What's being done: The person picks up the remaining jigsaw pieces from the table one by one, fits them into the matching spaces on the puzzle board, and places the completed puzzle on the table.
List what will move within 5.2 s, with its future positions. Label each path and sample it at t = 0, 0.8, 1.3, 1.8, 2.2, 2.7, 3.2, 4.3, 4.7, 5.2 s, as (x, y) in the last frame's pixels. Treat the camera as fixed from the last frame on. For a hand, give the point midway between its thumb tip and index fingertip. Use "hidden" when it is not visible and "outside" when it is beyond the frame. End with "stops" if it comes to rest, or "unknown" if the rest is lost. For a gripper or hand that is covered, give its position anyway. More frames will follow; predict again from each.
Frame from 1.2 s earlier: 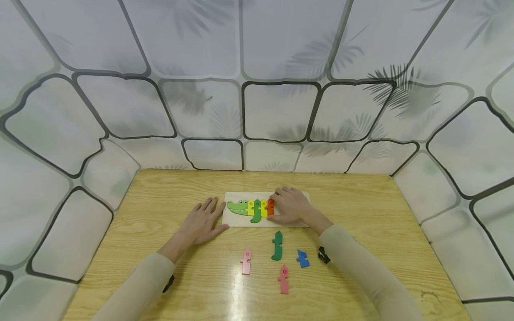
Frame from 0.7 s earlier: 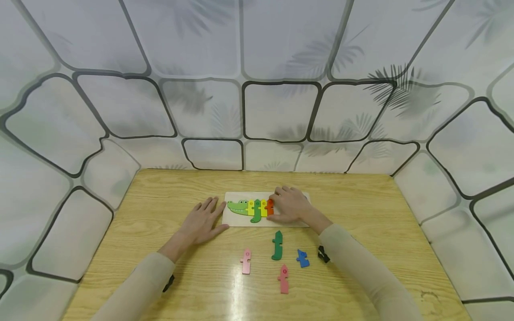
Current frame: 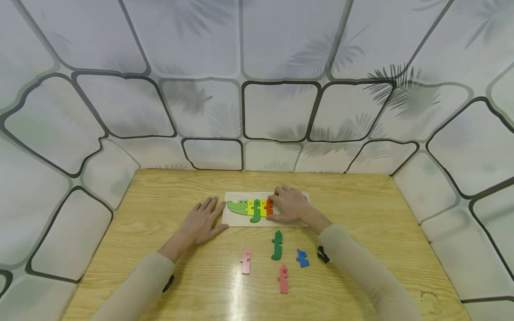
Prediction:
right hand: (267, 208) (267, 208) (267, 208) (267, 210) (266, 214) (261, 222) (255, 235) (245, 255) (245, 259) (246, 261)

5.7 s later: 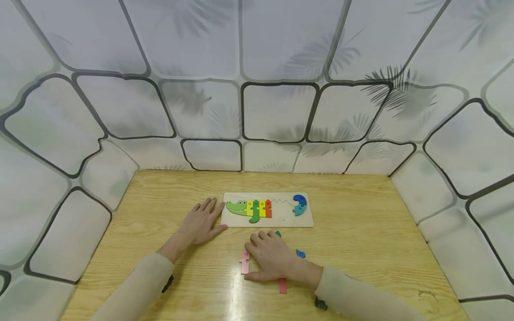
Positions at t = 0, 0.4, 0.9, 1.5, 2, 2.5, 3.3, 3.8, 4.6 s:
light pink puzzle piece: (245, 262) (246, 262) (247, 261) (248, 260) (250, 255) (251, 248) (257, 240) (261, 234) (268, 225)
right hand: (247, 262) (247, 262) (248, 262) (249, 259) (251, 253) (252, 248) (257, 239) (260, 232) (267, 224)

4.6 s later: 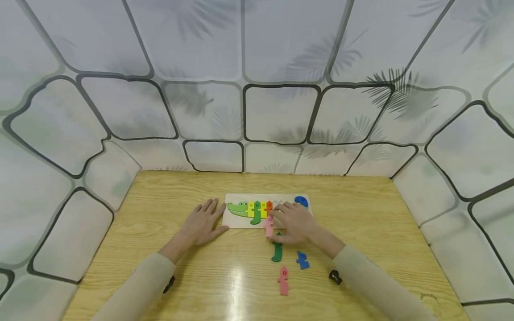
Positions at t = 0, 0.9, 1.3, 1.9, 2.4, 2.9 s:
light pink puzzle piece: (269, 226) (275, 219) (276, 215) (276, 212) stops
right hand: (268, 225) (275, 217) (275, 215) (275, 212) stops

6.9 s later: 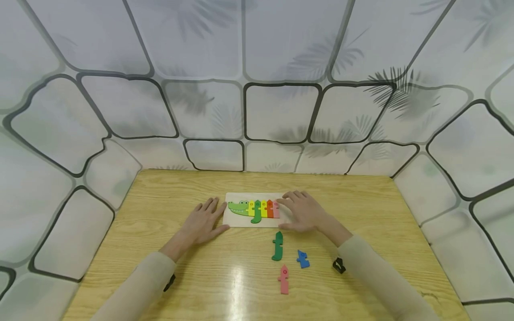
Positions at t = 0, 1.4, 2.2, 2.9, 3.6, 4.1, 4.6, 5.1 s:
right hand: (277, 213) (282, 234) (283, 254) (280, 269) (281, 276) stops

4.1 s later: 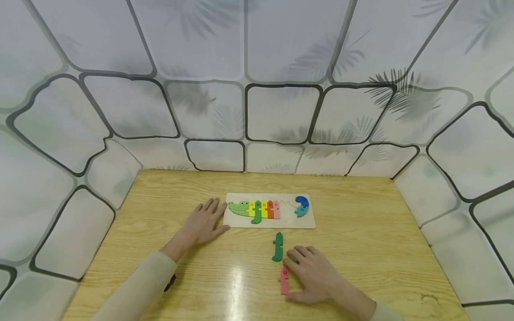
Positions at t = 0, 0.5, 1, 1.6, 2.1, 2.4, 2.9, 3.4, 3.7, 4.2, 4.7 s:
dark pink puzzle piece: (284, 281) (285, 281) (285, 280) (286, 277) (287, 267) (288, 261) (288, 251) (287, 242) (287, 238) (287, 230) (288, 224)
right hand: (283, 280) (283, 279) (283, 279) (284, 274) (286, 265) (286, 259) (286, 249) (286, 241) (287, 237) (287, 229) (288, 223)

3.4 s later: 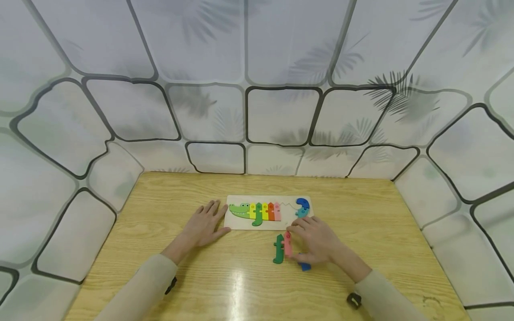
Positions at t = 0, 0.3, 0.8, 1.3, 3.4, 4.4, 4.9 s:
dark pink puzzle piece: (288, 244) (288, 240) (288, 232) (289, 226) (284, 212) stops
right hand: (287, 242) (287, 238) (288, 231) (289, 225) (284, 212) stops

